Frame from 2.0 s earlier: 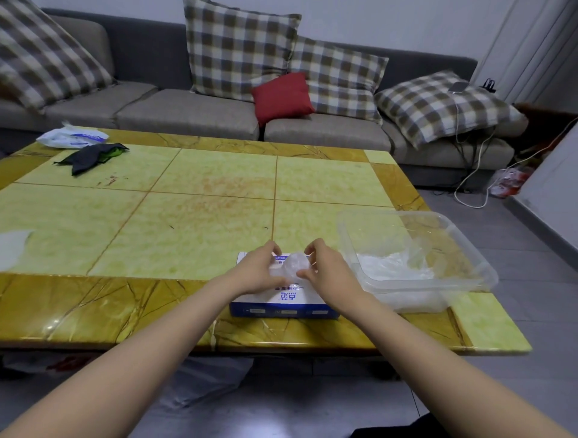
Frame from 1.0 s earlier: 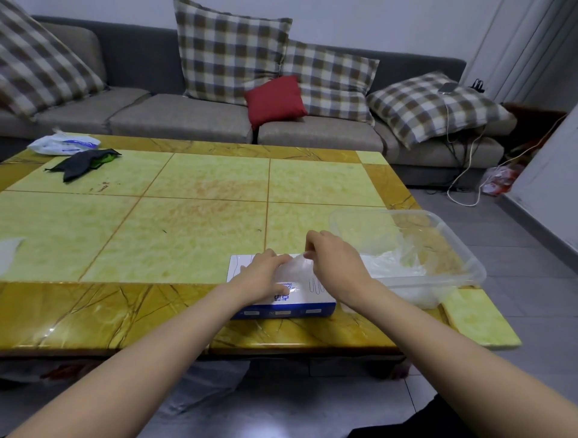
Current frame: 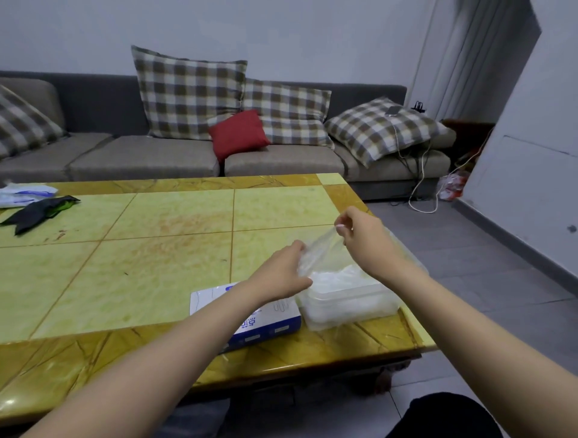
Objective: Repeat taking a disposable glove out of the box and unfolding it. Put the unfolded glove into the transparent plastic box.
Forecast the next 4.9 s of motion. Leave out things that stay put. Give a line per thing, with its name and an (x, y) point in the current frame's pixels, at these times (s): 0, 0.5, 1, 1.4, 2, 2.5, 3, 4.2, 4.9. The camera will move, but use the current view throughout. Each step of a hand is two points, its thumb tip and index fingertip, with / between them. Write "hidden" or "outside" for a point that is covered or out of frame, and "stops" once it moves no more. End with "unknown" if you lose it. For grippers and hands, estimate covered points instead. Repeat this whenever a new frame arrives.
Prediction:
clear disposable glove: (321, 253) (304, 240) (317, 260) (317, 258) (323, 258) (343, 204) (335, 256) (335, 293) hidden
left hand: (312, 278)/(307, 250) (286, 241)/(280, 248) (309, 271)/(307, 253) (294, 242)/(296, 243) (299, 237)/(300, 238) (311, 193)/(315, 190) (300, 267)/(303, 269) (300, 299)/(323, 275) (269, 244)/(275, 240)
right hand: (339, 220)/(338, 223) (293, 290)/(301, 293) (318, 244)/(309, 229) (360, 247)/(344, 238) (369, 241)/(355, 242) (398, 190)/(378, 188) (378, 271)/(357, 282) (363, 303)/(341, 281) (286, 253)/(274, 239)

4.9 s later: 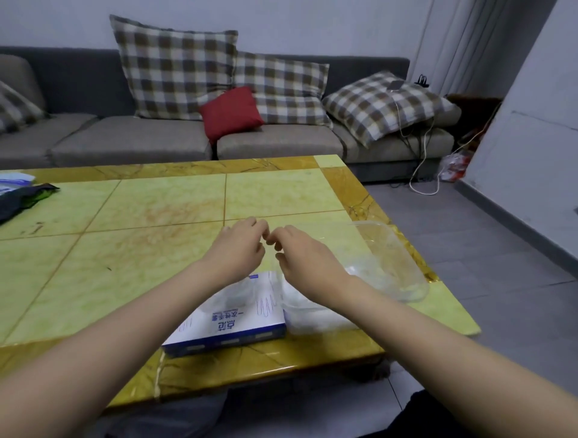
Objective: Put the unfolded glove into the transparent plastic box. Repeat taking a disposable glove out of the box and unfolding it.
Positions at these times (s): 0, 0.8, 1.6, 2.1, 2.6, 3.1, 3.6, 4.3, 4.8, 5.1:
clear disposable glove: (233, 293) (226, 297) (224, 302) (229, 300) (229, 296) (224, 295) (221, 297) (233, 281) (222, 294) (226, 294)
left hand: (261, 239)/(267, 234) (231, 321)/(233, 279) (232, 321)/(233, 283) (235, 324)/(232, 286) (228, 297)/(219, 300) (216, 278)/(214, 289) (229, 315)/(226, 286) (241, 294)/(232, 277) (223, 300)/(226, 278) (215, 288)/(219, 289)
right hand: (280, 249)/(265, 234) (244, 289)/(243, 287) (244, 293)/(239, 286) (246, 283)/(241, 274) (251, 288)/(235, 273) (232, 290)/(246, 285) (234, 284)/(235, 280) (238, 272)/(246, 252) (231, 286)/(222, 267) (243, 278)/(243, 277)

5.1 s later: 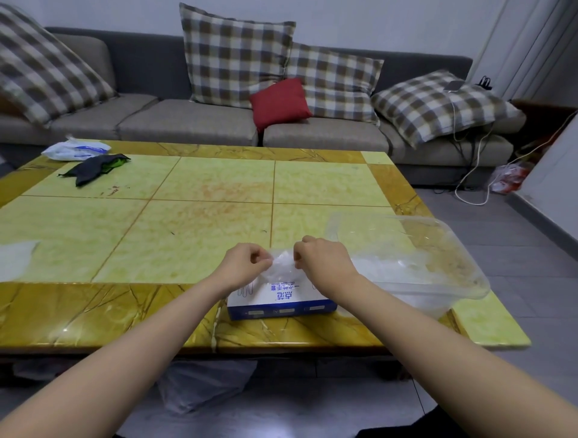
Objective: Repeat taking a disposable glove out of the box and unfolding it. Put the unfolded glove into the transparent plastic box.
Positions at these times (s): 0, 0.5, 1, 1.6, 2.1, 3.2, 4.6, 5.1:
clear disposable glove: (283, 266) (278, 266) (296, 263) (293, 263) (287, 258) (293, 255) (343, 219) (334, 239)
left hand: (270, 260)/(273, 261) (274, 238)/(285, 262) (281, 261)/(282, 270) (276, 251)/(277, 260) (281, 247)/(290, 267) (274, 259)/(277, 261) (279, 297)/(273, 270) (319, 203)/(319, 214)
right hand: (297, 254)/(296, 253) (284, 255)/(289, 255) (311, 241)/(308, 242) (310, 243)/(315, 253) (278, 263)/(292, 241) (312, 250)/(310, 258) (360, 199)/(366, 209) (344, 218)/(347, 207)

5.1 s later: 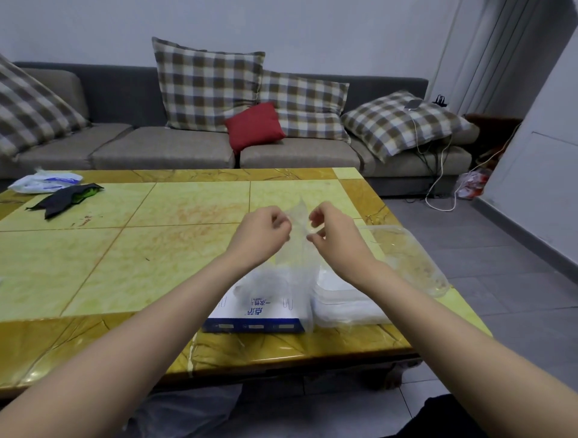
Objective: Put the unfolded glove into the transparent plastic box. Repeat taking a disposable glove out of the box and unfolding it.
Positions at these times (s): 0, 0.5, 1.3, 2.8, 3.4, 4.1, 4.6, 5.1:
clear disposable glove: (301, 253) (309, 188) (345, 233) (354, 279) (348, 284) hidden hidden hidden
clear disposable glove: (257, 284) (257, 284) (257, 284) (257, 284) (257, 284) (257, 284) (262, 285) (275, 264)
left hand: (284, 220)/(285, 230) (299, 196)/(305, 200) (318, 203)/(319, 214) (342, 287)/(348, 272) (329, 291)/(342, 278) (262, 259)/(264, 255) (255, 282)/(258, 281) (260, 304)/(253, 283)
right hand: (308, 232)/(310, 222) (293, 222)/(305, 213) (392, 228)/(381, 227) (363, 290)/(348, 286) (369, 284)/(358, 289) (267, 274)/(261, 262) (280, 269)/(273, 266) (305, 239)/(300, 239)

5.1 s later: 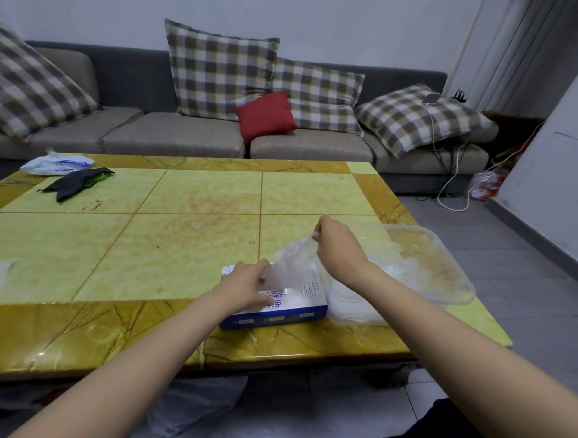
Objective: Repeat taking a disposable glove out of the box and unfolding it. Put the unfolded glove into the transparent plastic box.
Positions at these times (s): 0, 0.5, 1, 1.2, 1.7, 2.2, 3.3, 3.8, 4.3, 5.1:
clear disposable glove: (292, 259) (306, 242) (326, 241) (329, 232) (359, 242) (390, 233) (375, 262) (371, 281) (369, 282) hidden
left hand: (274, 299)/(267, 277) (288, 248)/(279, 222) (310, 218)/(313, 213) (321, 210)/(328, 211) (333, 229)/(333, 220) (377, 206)/(365, 198) (342, 278)/(342, 281) (345, 288)/(359, 271) (346, 295)/(358, 277) (285, 260)/(286, 257)
right hand: (324, 235)/(318, 235) (341, 226)/(343, 233) (364, 243)/(358, 237) (331, 239)/(341, 196) (359, 215)/(370, 208) (421, 198)/(408, 188) (374, 281)/(385, 296) (386, 297)/(361, 280) (393, 297)/(376, 282) (299, 266)/(293, 240)

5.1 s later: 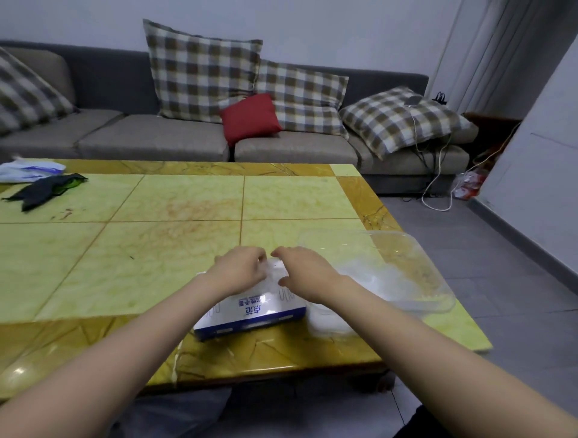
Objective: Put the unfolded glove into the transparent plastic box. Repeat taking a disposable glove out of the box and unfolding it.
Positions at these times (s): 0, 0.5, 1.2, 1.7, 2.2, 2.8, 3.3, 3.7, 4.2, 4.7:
blue and white glove box: (250, 303) (250, 303) (249, 310) (250, 315) (251, 316) (250, 320) (250, 320) (250, 320) (252, 315) (246, 301)
clear disposable glove: (269, 272) (264, 266) (255, 280) (269, 280) (285, 266) (309, 259) (294, 254) (290, 264) (307, 260) (302, 262)
left hand: (264, 270)/(264, 266) (261, 251)/(262, 261) (263, 288)/(266, 275) (267, 304)/(252, 294) (268, 303)/(257, 291) (292, 260)/(277, 268) (287, 239)/(283, 255) (295, 256)/(295, 253) (254, 313)/(253, 309) (242, 324)/(245, 296)
right hand: (277, 275)/(272, 248) (260, 271)/(263, 255) (257, 271)/(259, 278) (295, 257)/(291, 267) (330, 230)/(322, 236) (368, 244)/(357, 245) (286, 264)/(291, 240) (304, 249)/(302, 258) (322, 244)/(317, 251) (318, 247)/(313, 251)

